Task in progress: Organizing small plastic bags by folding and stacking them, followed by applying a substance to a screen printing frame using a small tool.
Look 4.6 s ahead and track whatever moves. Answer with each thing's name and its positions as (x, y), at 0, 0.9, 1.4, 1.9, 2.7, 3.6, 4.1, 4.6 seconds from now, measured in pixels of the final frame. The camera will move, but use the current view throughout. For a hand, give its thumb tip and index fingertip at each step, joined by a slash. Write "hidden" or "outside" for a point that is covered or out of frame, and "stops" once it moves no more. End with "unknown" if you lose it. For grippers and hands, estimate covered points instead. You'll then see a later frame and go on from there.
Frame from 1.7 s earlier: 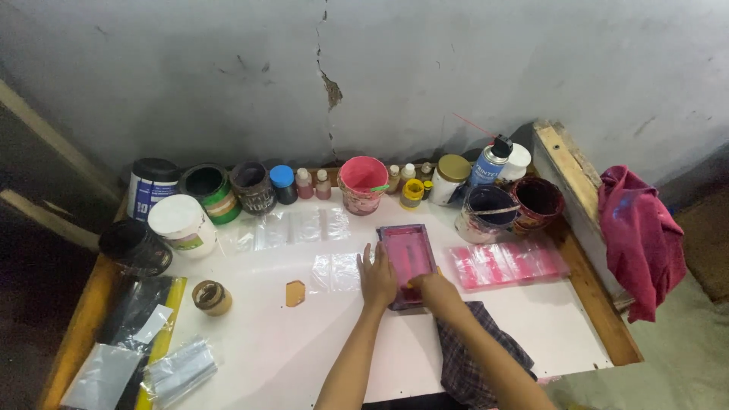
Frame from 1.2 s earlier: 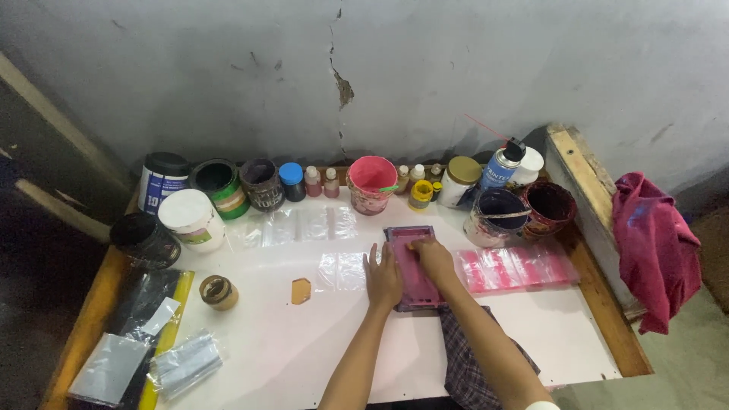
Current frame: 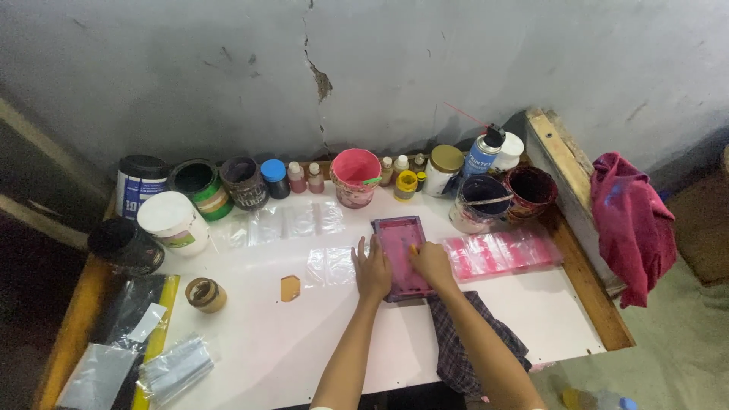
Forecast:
small yellow squeegee: (413, 249) (407, 245) (406, 235) (406, 230) (397, 235) (405, 283) (390, 234) (393, 253)
right hand: (406, 249)/(411, 256) (402, 250)/(405, 254) (404, 241)/(409, 247) (408, 237)/(411, 239) (405, 238)/(392, 234) (414, 287)/(404, 283) (399, 237)/(383, 232) (403, 253)/(390, 252)

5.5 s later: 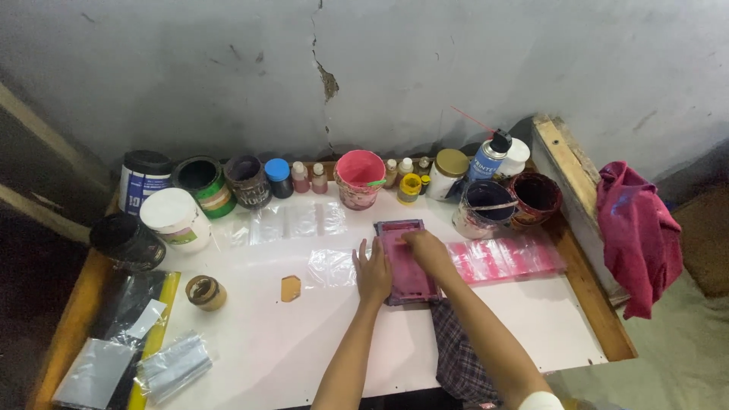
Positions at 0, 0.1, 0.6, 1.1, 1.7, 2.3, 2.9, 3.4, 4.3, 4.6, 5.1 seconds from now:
small yellow squeegee: (403, 239) (400, 235) (405, 266) (412, 270) (404, 264) hidden hidden hidden (416, 233) (404, 238) (400, 247)
right hand: (413, 243)/(399, 241) (411, 237)/(398, 235) (415, 274)/(403, 265) (407, 274)/(412, 280) (401, 270)/(408, 273) (403, 265)/(404, 265) (404, 253)/(404, 252) (409, 244)/(413, 248) (412, 246)/(416, 243) (403, 242)/(404, 241) (408, 251)/(400, 247)

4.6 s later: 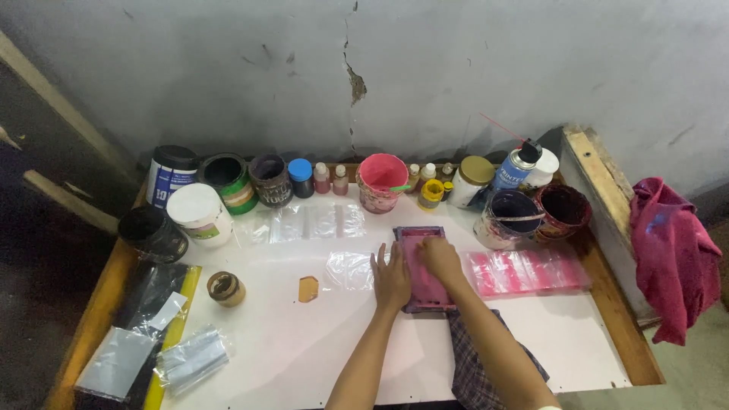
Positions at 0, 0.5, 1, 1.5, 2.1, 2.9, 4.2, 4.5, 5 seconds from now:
small yellow squeegee: (423, 245) (419, 254) (423, 290) (420, 239) (425, 269) (439, 262) (430, 257) (424, 249) (418, 239)
right hand: (422, 248)/(423, 248) (426, 258)/(418, 254) (432, 293)/(423, 291) (429, 241)/(416, 240) (435, 276)/(423, 270) (433, 262)/(443, 270) (428, 264)/(427, 266) (424, 254)/(424, 256) (424, 243)/(416, 241)

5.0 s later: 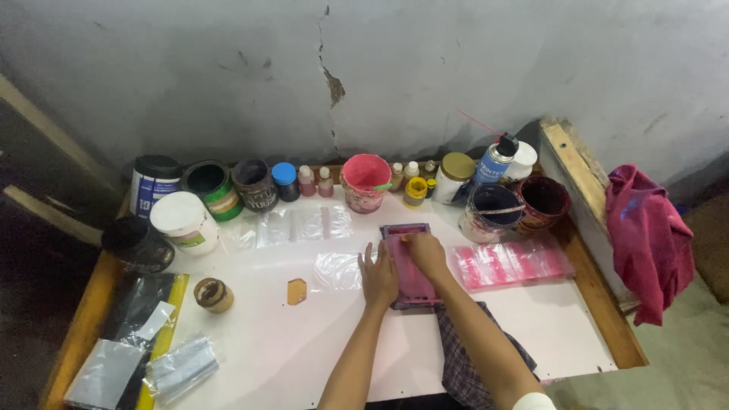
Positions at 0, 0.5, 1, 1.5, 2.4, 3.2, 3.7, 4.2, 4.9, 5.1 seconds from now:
small yellow squeegee: (404, 238) (406, 261) (408, 269) (407, 270) (418, 269) (405, 264) (412, 288) (410, 240) (413, 275) (416, 284)
left hand: (391, 259)/(386, 243) (392, 260)/(386, 242) (393, 262)/(388, 239) (432, 314)/(385, 267) (429, 309)/(393, 270) stops
right hand: (410, 241)/(402, 240) (417, 265)/(405, 261) (419, 274)/(404, 269) (409, 274)/(407, 274) (425, 275)/(411, 272) (410, 271)/(405, 268) (423, 295)/(421, 300) (411, 242)/(405, 241) (420, 288)/(411, 272) (424, 297)/(419, 289)

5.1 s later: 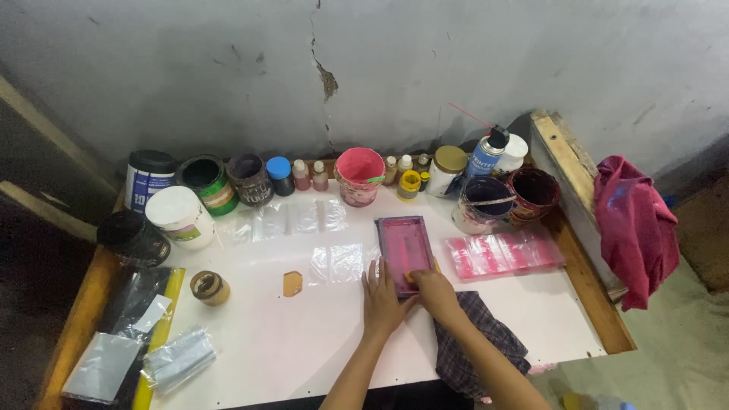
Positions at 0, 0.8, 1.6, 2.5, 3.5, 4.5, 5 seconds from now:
small yellow squeegee: (410, 277) hidden hidden (403, 249) (412, 287) (424, 287) (424, 287)
left hand: (422, 296)/(386, 259) (419, 300)/(389, 264) (424, 297)/(389, 260) (424, 298)/(388, 260) (424, 301)/(387, 263) (378, 285)/(377, 266) (378, 289)/(378, 271)
right hand: (418, 289)/(413, 282) (398, 263)/(402, 268) (404, 246)/(408, 251) (407, 253)/(404, 249) (425, 294)/(412, 286) (428, 266)/(436, 265) (430, 265)/(435, 264)

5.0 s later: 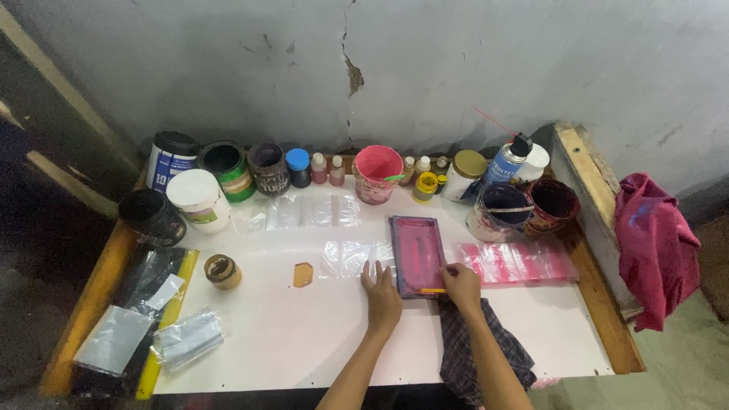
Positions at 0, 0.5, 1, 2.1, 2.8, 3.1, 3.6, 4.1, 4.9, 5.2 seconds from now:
pink screen printing frame: (419, 256) (420, 255) (422, 253) (375, 264) (387, 252) (390, 253) (391, 256) stops
left hand: (386, 288)/(388, 270) (387, 288)/(388, 269) (387, 289)/(387, 269) (352, 286)/(347, 281) (365, 270)/(361, 268) (368, 270)/(364, 269) (370, 272)/(366, 270) stops
right hand: (439, 269)/(445, 268) (441, 269)/(445, 268) (443, 268)/(447, 266) (415, 273)/(412, 275) (433, 273)/(434, 264) stops

